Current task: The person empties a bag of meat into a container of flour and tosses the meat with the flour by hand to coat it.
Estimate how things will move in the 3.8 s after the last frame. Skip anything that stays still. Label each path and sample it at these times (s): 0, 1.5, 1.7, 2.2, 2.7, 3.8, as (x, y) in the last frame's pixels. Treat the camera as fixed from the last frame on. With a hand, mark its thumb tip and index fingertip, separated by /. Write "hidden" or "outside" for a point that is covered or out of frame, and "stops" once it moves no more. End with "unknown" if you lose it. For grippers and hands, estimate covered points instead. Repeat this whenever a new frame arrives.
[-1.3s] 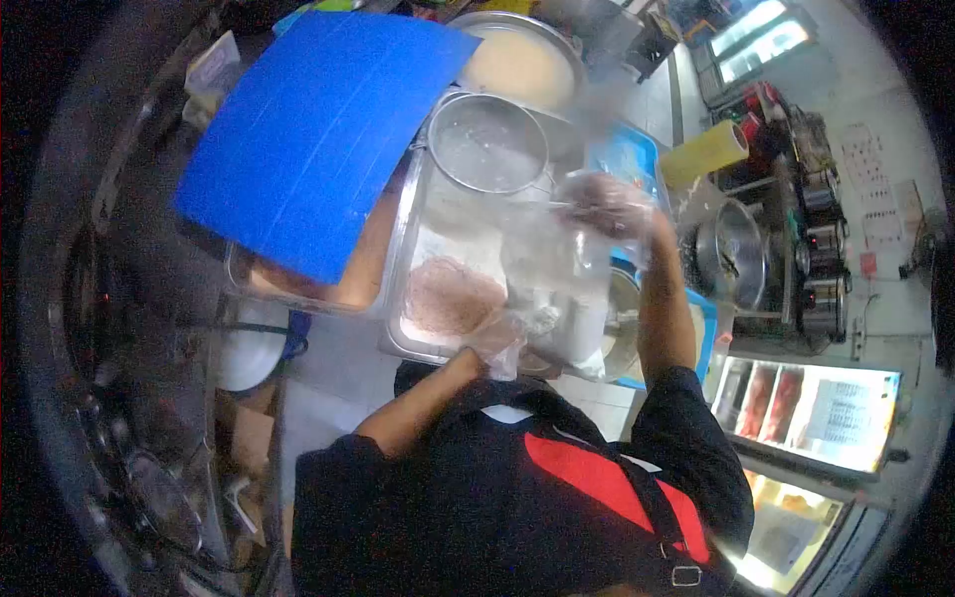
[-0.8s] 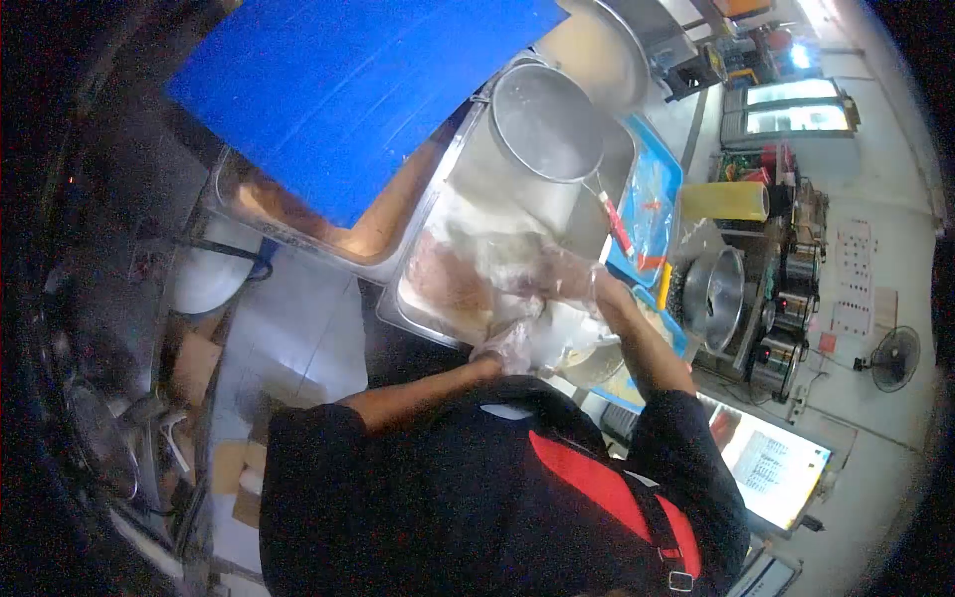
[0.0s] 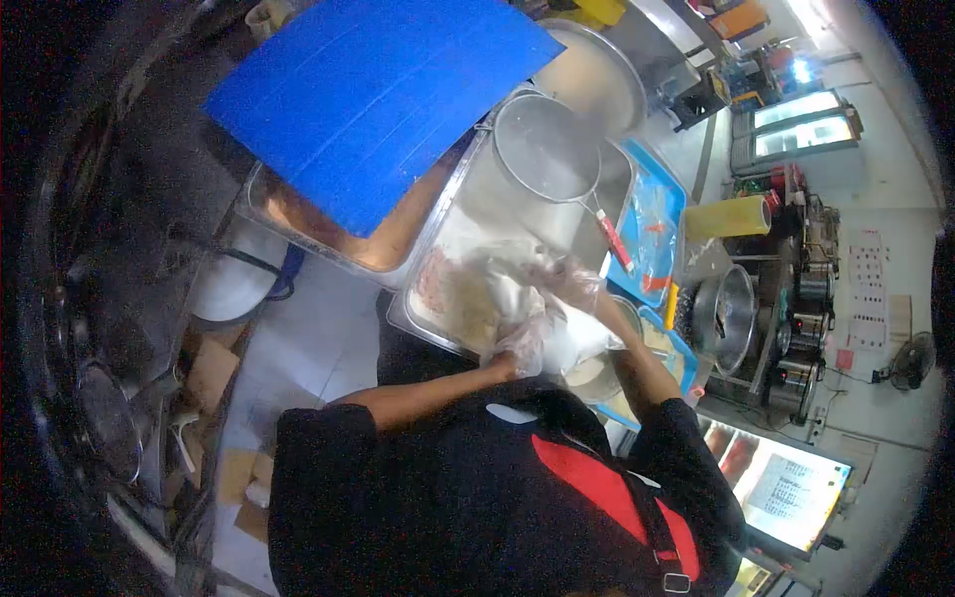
clear plastic bag of flour: (555, 316) (550, 294) (561, 266) (704, 253) (681, 280) (681, 280)
left hand: (532, 348)/(536, 334) (542, 338)/(543, 320) (557, 317)/(558, 288) (523, 279)/(519, 248) (491, 259)/(474, 231) (429, 241)/(472, 229)
right hand: (526, 278)/(534, 261) (579, 261)/(577, 251) (624, 275)/(628, 255) (723, 269)/(724, 262) (541, 324)/(542, 308) (446, 301)/(471, 255)

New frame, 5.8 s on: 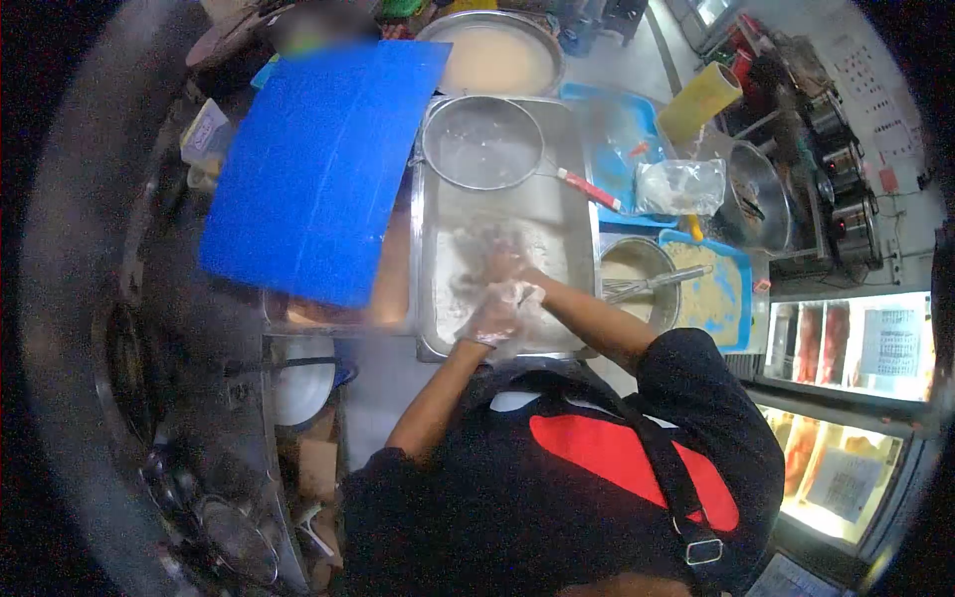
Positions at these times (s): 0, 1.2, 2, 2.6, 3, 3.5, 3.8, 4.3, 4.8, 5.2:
pile of raw meat pieces: (486, 278) (490, 292) (493, 285) (507, 268) (493, 263) (497, 260) (490, 259) (491, 266) (495, 266) (486, 258)
left hand: (524, 291)/(521, 286) (454, 270)/(447, 254) (464, 282)/(458, 268) (470, 279)/(464, 264) (467, 250)/(462, 232) (475, 271)/(470, 251) (458, 258)/(445, 240) (463, 256)/(451, 243) (470, 253)/(462, 242) (477, 247)/(469, 250)
right hand: (471, 275)/(472, 239) (479, 289)/(477, 259) (507, 302)/(510, 278) (520, 299)/(529, 287) (520, 237)/(524, 228) (499, 315)/(490, 304) (472, 289)/(472, 249) (478, 298)/(493, 258) (495, 311)/(493, 270) (476, 236)/(481, 212)

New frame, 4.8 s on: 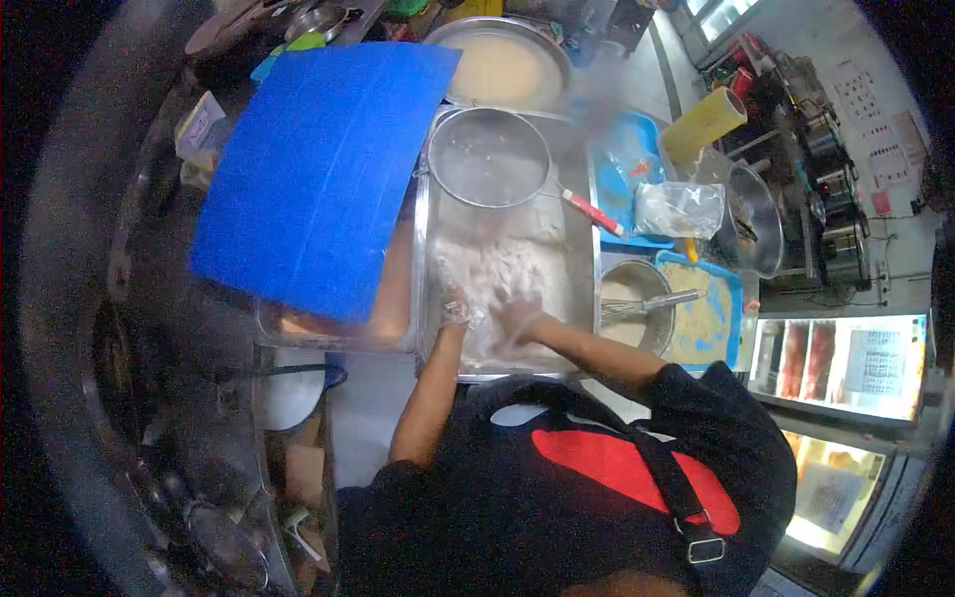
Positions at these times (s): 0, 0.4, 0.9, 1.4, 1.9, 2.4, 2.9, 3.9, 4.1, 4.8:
pile of raw meat pieces: (495, 284) (486, 274) (481, 257) (491, 268) (492, 268) (492, 267) (495, 281) (490, 257) (493, 262) (472, 268)
left hand: (472, 270)/(463, 258) (480, 265)/(471, 267) (517, 275)/(509, 276) (520, 300)/(513, 300) (517, 305)/(515, 300) (495, 246)/(488, 231) (490, 303)/(493, 278) (489, 264)/(481, 248) (480, 274)/(476, 260) (485, 303)/(486, 293)
right hand: (494, 329)/(494, 287) (477, 251)/(482, 227) (490, 239)/(488, 230) (487, 267)/(484, 258) (503, 291)/(499, 282) (507, 275)/(506, 270) (532, 289)/(523, 276) (530, 261)/(512, 244) (531, 273)/(522, 254) (492, 265)/(487, 242)

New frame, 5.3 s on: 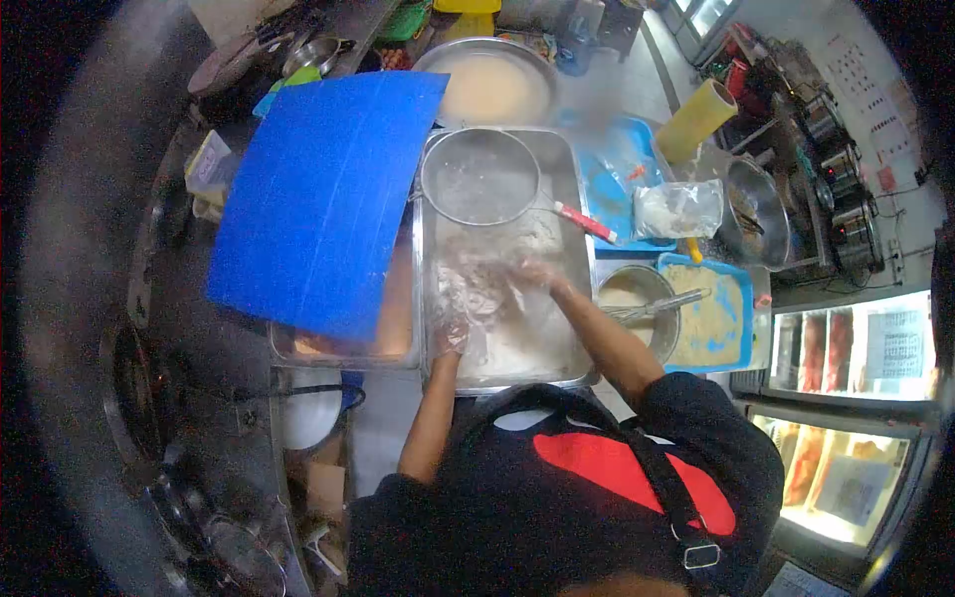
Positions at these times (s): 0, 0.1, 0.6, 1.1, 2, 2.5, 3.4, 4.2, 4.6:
pile of raw meat pieces: (477, 290) (475, 287) (491, 308) (503, 312) (498, 296) (500, 298) (514, 299) (500, 284) (500, 285)
left hand: (466, 315)/(461, 303) (470, 319)/(465, 307) (481, 307)/(477, 293) (482, 311)/(484, 296) (457, 286)/(449, 268) (457, 307)/(454, 286) (486, 305)/(475, 286) (483, 317)/(472, 294) (470, 300)/(461, 278)
right hand: (503, 267)/(500, 262) (495, 252)/(499, 247) (509, 315)/(513, 294) (511, 336)/(524, 327) (503, 263)/(512, 248) (515, 305)/(523, 274) (499, 342)/(492, 323) (527, 327)/(522, 314) (542, 296)/(538, 277)

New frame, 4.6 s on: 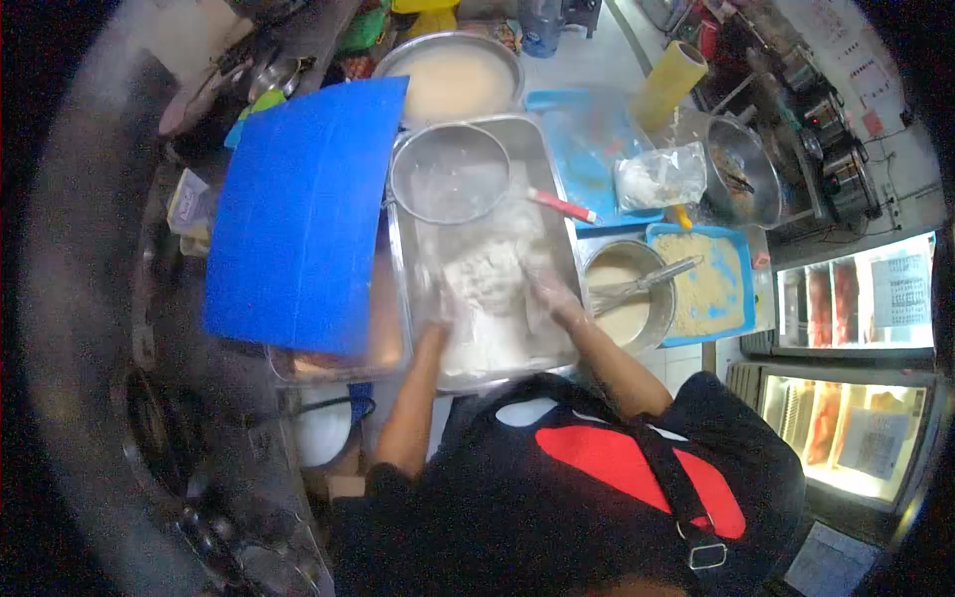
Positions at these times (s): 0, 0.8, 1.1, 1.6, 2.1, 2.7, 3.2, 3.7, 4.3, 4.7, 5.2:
pile of raw meat pieces: (485, 279) (477, 273) (476, 274) (483, 280) (477, 288) (493, 327) (497, 327) (493, 303) (480, 326) (493, 316) (500, 307)
left hand: (458, 297)/(446, 277) (470, 267)/(462, 255) (473, 271)/(466, 258) (453, 312)/(442, 297) (448, 301)/(433, 285) (444, 298)/(433, 282) (453, 306)/(446, 296) (515, 318)/(510, 315) (448, 337)/(447, 328) (462, 317)/(461, 309) (472, 294)/(472, 296)
right hand: (528, 284)/(521, 266) (484, 271)/(486, 245) (500, 262)/(514, 235) (514, 275)/(515, 263) (500, 276)/(500, 258) (472, 281)/(471, 272) (460, 311)/(456, 297) (481, 270)/(480, 254) (453, 243)/(455, 238) (500, 294)/(508, 288) (519, 285)/(513, 285)

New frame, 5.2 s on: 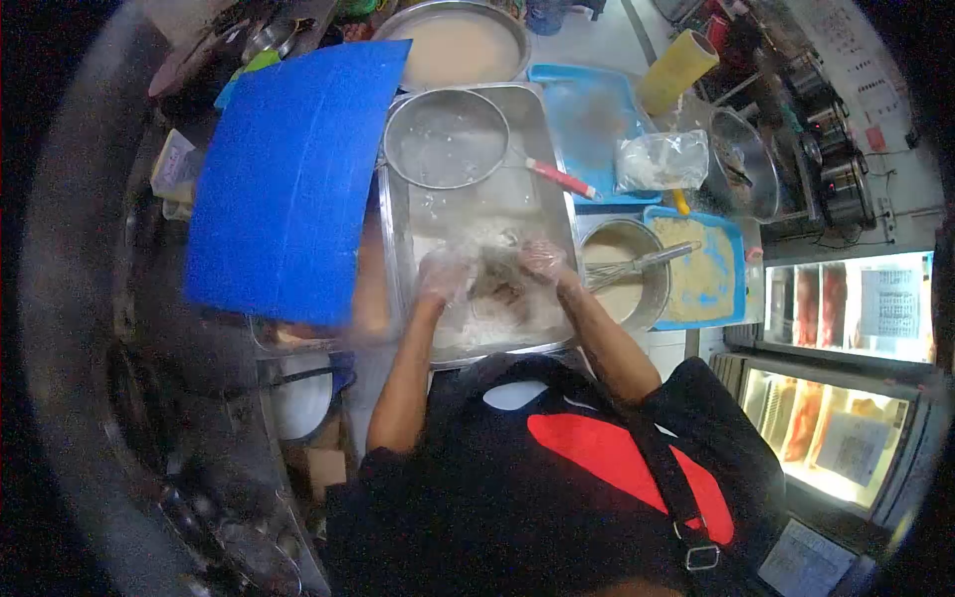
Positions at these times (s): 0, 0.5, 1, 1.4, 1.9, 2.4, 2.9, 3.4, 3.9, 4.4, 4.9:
pile of raw meat pieces: (492, 278) (473, 278) (478, 249) (488, 249) (490, 263) (488, 246) (491, 246) (471, 254) (479, 255) (480, 244) (494, 238)
left hand: (464, 263)/(464, 265) (452, 266)/(451, 259) (449, 258)/(447, 246) (465, 250)/(466, 251) (487, 295)/(485, 293) (449, 261)/(442, 252) (483, 260)/(465, 252) (466, 248)/(463, 238) (471, 269)/(455, 253) (472, 243)/(461, 244) (469, 237)/(464, 227)
right hand: (514, 257)/(507, 256) (497, 286)/(500, 276) (513, 255)/(511, 238) (518, 247)/(518, 232) (502, 301)/(512, 296) (512, 242)/(506, 227) (517, 227)/(515, 215) (493, 262)/(493, 256) (504, 253)/(507, 252) (511, 255)/(513, 231) (527, 243)/(532, 207)

